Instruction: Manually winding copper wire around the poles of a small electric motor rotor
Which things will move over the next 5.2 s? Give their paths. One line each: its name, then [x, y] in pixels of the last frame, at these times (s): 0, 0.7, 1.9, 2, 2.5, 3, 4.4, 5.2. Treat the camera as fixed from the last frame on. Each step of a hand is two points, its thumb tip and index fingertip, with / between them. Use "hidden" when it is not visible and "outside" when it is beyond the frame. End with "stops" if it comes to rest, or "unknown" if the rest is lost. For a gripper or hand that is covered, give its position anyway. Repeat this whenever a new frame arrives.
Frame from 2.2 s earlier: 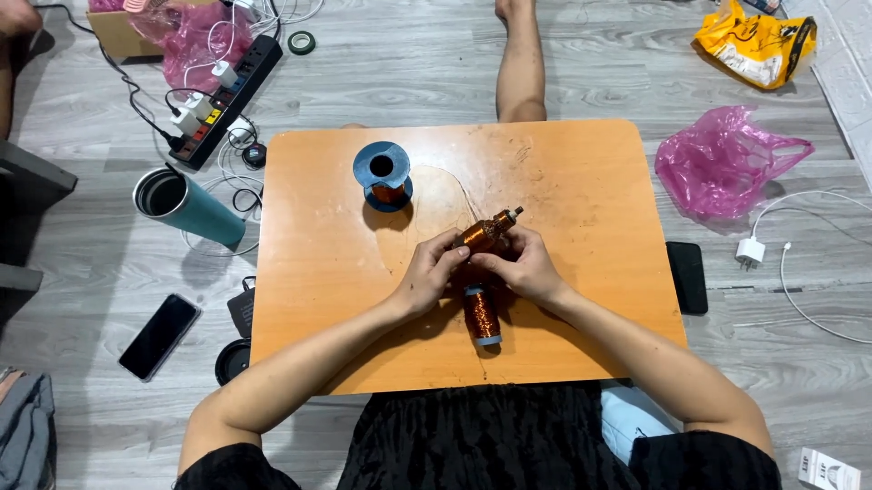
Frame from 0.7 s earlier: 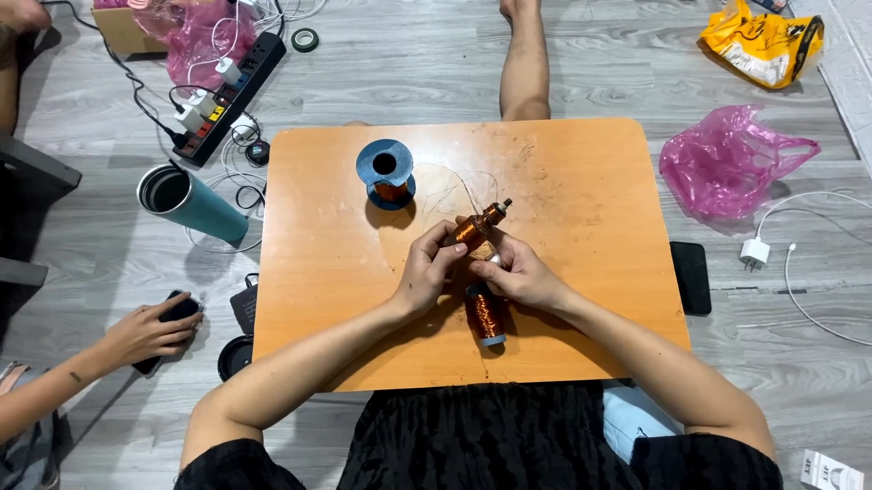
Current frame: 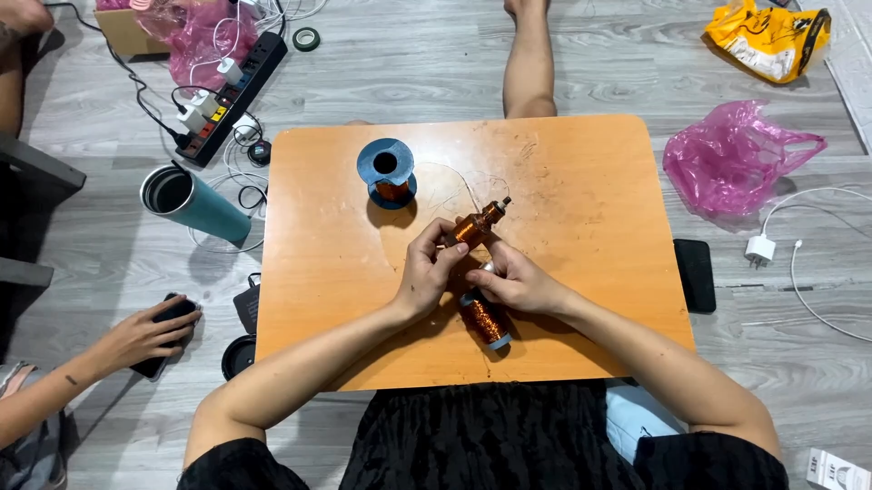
copper-wound motor rotor: [471, 229] [455, 217] [483, 245] stops
left hand: [465, 242]/[466, 237] [444, 226]/[450, 227] [466, 240]/[473, 264] [468, 234]/[481, 257] [474, 253]/[471, 268] [473, 247]/[480, 249] [478, 250]/[483, 263] [470, 238]/[478, 240]
right hand: [472, 273]/[457, 241] [467, 266]/[452, 258] [475, 266]/[466, 234] [475, 264]/[471, 242] [475, 259]/[477, 244] [482, 262]/[481, 238] [478, 260]/[479, 254] [471, 269]/[469, 236]

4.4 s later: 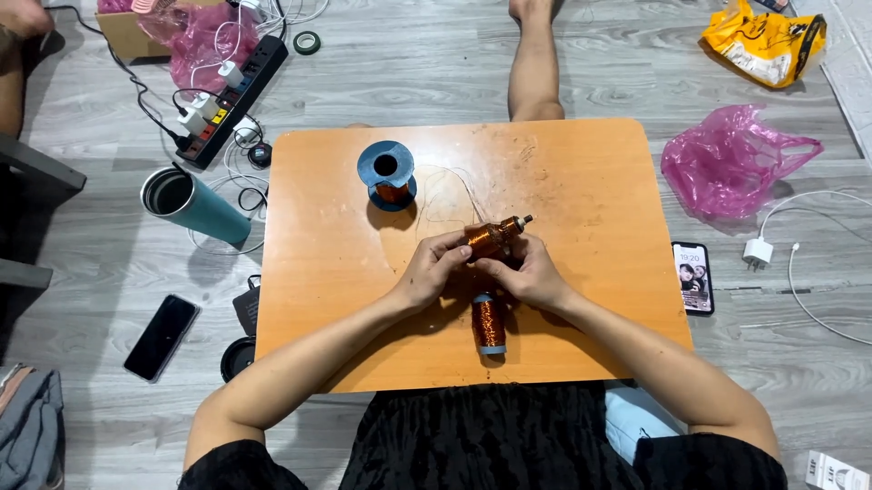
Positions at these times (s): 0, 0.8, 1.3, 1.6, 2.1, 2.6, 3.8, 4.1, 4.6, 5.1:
copper-wound motor rotor: [488, 238] [483, 242] [452, 225] [447, 222] stops
smartphone in black case: [692, 278] [692, 278] [692, 278] [683, 269] [777, 200] [648, 197] [654, 202] stops
left hand: [478, 251]/[482, 264] [469, 239]/[478, 241] [437, 227]/[446, 236] [430, 223]/[441, 227] stops
right hand: [477, 261]/[478, 255] [471, 270]/[469, 237] [730, 264]/[760, 250] [655, 297]/[708, 280] [716, 228]/[822, 204] [583, 226]/[681, 201] [592, 227]/[669, 218] [590, 223]/[686, 198] [594, 226]/[677, 213] [593, 225]/[696, 200]

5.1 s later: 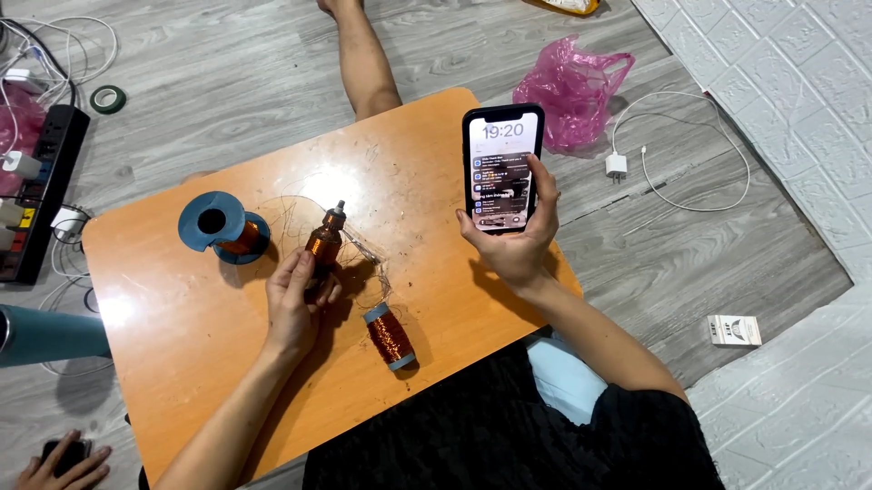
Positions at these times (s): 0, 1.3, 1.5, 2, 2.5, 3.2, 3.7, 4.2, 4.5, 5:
smartphone in black case: [501, 169] [506, 170] [506, 170] [500, 168] [504, 170] [596, 119] [593, 218] [563, 250] stops
right hand: [455, 209]/[528, 159] [455, 209]/[524, 198] [460, 208]/[521, 196] [455, 209]/[531, 161] [462, 210]/[547, 153] [559, 161]/[617, 112] [581, 243]/[610, 220] [354, 280]/[336, 241] [332, 283]/[326, 273] [345, 262]/[342, 258]

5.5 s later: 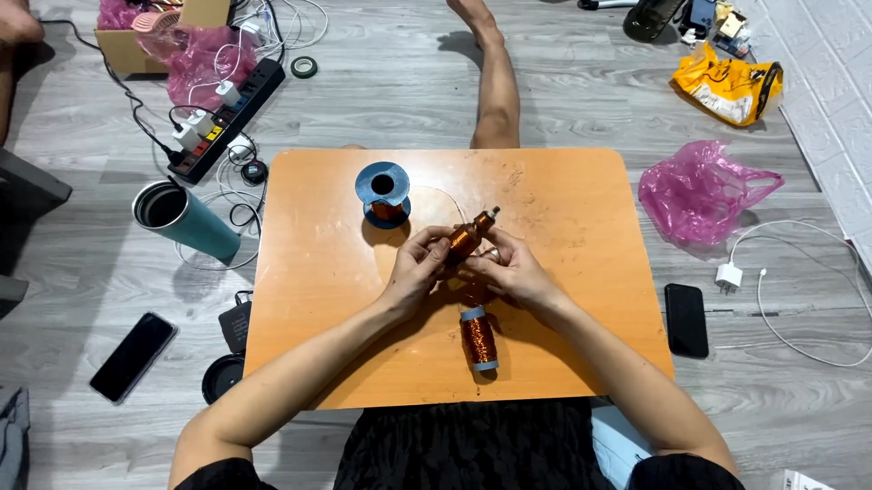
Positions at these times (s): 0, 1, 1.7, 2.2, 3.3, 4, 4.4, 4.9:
left hand: [450, 234]/[460, 228] [449, 231]/[466, 249] [456, 235]/[472, 247] [462, 241]/[466, 236] [467, 246]/[468, 236] [451, 236]/[474, 243] [455, 235]/[464, 251] [458, 236]/[467, 248]

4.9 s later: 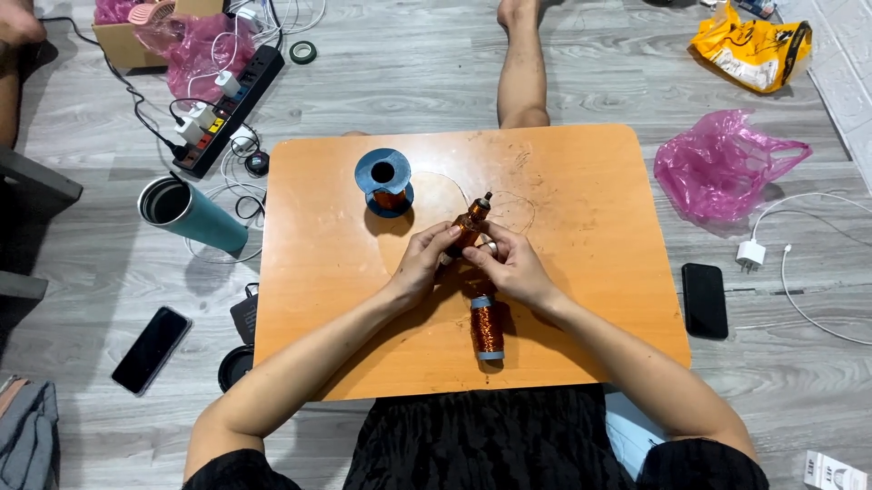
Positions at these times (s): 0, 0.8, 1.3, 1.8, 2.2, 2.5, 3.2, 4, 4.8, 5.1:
left hand: [460, 226]/[470, 238] [460, 233]/[467, 242] [469, 240]/[487, 233] [475, 238]/[488, 238] [473, 239]/[487, 236] [468, 239]/[473, 229] [461, 240]/[478, 233] [461, 247]/[479, 236] [475, 250]/[472, 231] [476, 252]/[469, 231]
right hand: [464, 254]/[459, 218] [461, 259]/[455, 223] [487, 264]/[478, 247] [487, 257]/[478, 231] [483, 258]/[471, 231] [473, 257]/[469, 220] stops

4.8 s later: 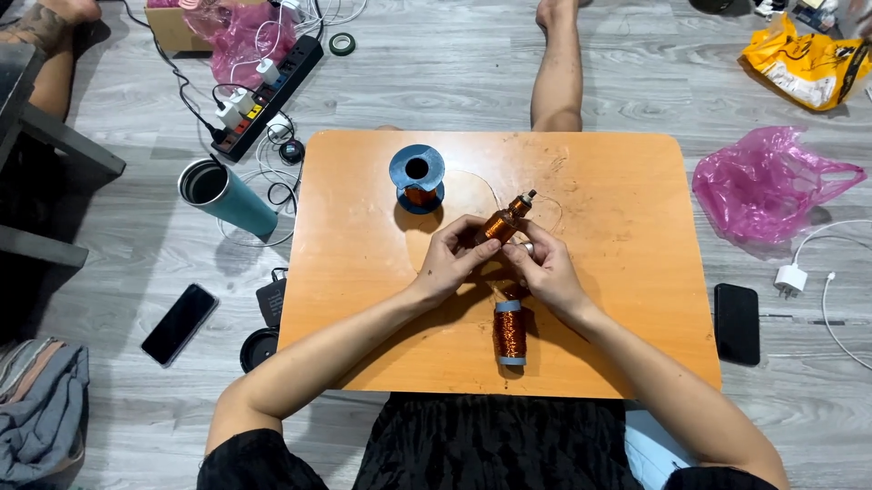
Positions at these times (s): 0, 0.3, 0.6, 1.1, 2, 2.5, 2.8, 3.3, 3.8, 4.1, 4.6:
copper-wound motor rotor: [499, 227] [498, 229] [498, 227] [496, 224] [487, 223] [488, 233] [473, 230] [467, 219] [465, 207] stops
left hand: [503, 243]/[500, 225] [504, 245]/[498, 224] [503, 244]/[496, 223] [496, 237]/[500, 224] [488, 230]/[501, 227] [488, 242]/[493, 226] [479, 240]/[479, 220] [472, 230]/[474, 211] [454, 215]/[472, 218] stops
right hand: [507, 247]/[504, 214] [505, 248]/[503, 214] [506, 248]/[504, 212] [507, 245]/[506, 210] [527, 228]/[531, 197] [519, 245]/[531, 212] [488, 265]/[495, 246] [515, 251]/[495, 255] [493, 256]/[504, 222] [494, 251]/[545, 187] [499, 260]/[536, 196]

